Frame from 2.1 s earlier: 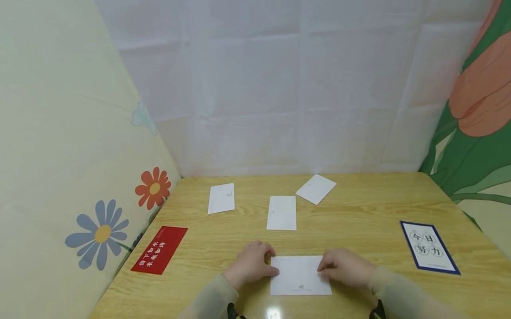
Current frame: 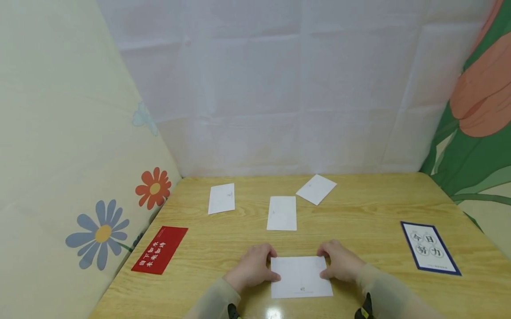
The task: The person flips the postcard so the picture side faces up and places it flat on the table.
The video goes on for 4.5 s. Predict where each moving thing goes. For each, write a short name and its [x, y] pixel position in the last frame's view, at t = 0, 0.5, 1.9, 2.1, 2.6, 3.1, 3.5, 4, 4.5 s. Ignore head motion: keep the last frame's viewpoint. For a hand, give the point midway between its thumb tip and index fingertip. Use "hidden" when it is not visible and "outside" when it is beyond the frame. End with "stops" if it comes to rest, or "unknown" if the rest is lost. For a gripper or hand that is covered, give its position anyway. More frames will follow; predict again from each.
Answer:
white postcard with green calligraphy: [301, 276] [300, 277] [301, 256] [300, 253] [300, 247] [298, 248] [299, 254] [301, 261] [303, 267]
left hand: [262, 266] [263, 263] [262, 241] [262, 237] [261, 238] [259, 244] [259, 249] [260, 260] [262, 274]
right hand: [302, 264] [303, 260] [303, 239] [304, 236] [304, 236] [306, 243] [307, 247] [309, 258] [310, 273]

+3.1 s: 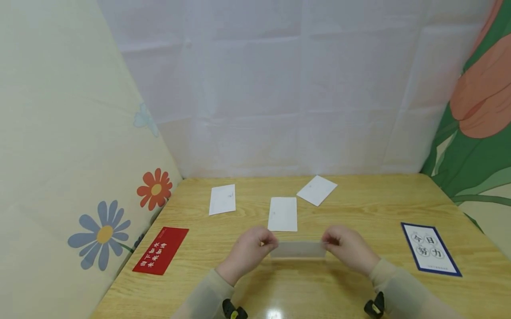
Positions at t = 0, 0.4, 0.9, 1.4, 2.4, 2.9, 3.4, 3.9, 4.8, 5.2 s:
white postcard with green calligraphy: [299, 249] [300, 254] [301, 262] [303, 267] [303, 273] [303, 273] [302, 274] [304, 274] [315, 275] [316, 271]
left hand: [260, 244] [260, 250] [261, 261] [263, 274] [266, 291] [267, 284] [269, 276] [269, 282] [285, 301] [289, 303]
right hand: [306, 244] [307, 248] [310, 259] [311, 273] [310, 288] [311, 291] [310, 292] [309, 280] [298, 270] [300, 275]

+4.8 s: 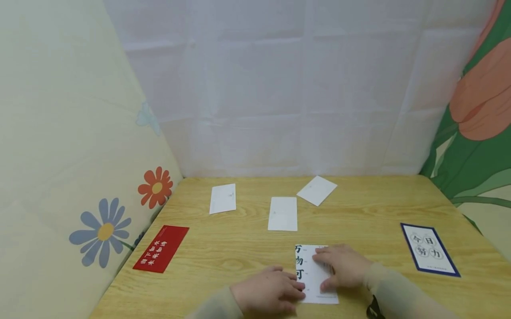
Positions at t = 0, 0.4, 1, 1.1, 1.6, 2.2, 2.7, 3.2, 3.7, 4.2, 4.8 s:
white postcard with green calligraphy: [315, 274] [316, 270] [320, 263] [323, 262] [338, 247] [349, 237] [352, 235] [356, 228] [358, 225] [362, 220] [363, 215]
dark green postcard with white back: [283, 214] [283, 214] [283, 214] [283, 214] [283, 214] [282, 215] [278, 222] [281, 235] [297, 250] [299, 258] [302, 269]
left hand: [285, 300] [289, 302] [291, 288] [288, 279] unknown
right hand: [298, 269] [300, 274] [306, 281] [308, 279] [321, 263] [331, 251] [333, 249] [336, 243] [339, 237] [342, 231] [344, 227]

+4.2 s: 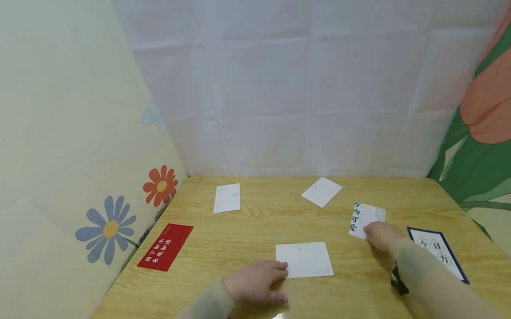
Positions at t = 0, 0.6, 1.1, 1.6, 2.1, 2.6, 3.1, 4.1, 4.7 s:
dark green postcard with white back: [303, 260] [306, 271] [306, 276] stops
left hand: [271, 284] [273, 297] [272, 303] [272, 302] [273, 298] [270, 270] [269, 266] stops
right hand: [347, 233] [349, 230] [349, 229] [343, 229] [324, 245] [310, 263] stops

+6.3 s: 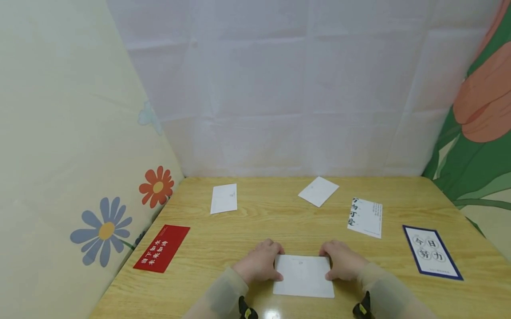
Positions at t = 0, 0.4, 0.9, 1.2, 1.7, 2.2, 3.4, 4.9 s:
dark green postcard with white back: [303, 276] [303, 275] [303, 276] [303, 275] [302, 272] [302, 265] [301, 251] [300, 245]
left hand: [267, 264] [266, 263] [264, 260] [264, 259] [264, 255] [263, 248] [263, 235] [258, 243]
right hand: [305, 265] [305, 264] [306, 260] [306, 258] [305, 254] [304, 248] [305, 237] [308, 244]

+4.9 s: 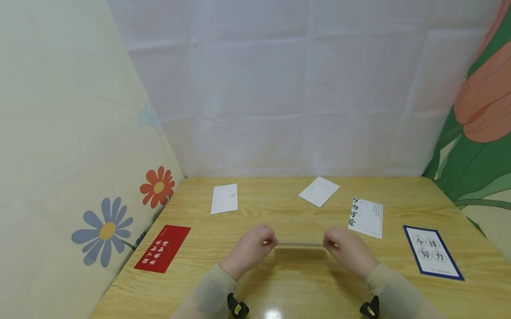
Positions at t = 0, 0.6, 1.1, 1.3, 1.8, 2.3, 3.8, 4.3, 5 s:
dark green postcard with white back: [300, 245] [301, 250] [301, 252] [301, 254] [300, 257] [300, 261] [299, 266] [297, 262] [295, 260]
left hand: [259, 243] [259, 249] [259, 255] [260, 258] [261, 263] [261, 272] [259, 277] [255, 266] [234, 222]
right hand: [308, 244] [310, 252] [310, 257] [309, 261] [309, 266] [308, 276] [305, 281] [301, 287] [298, 289]

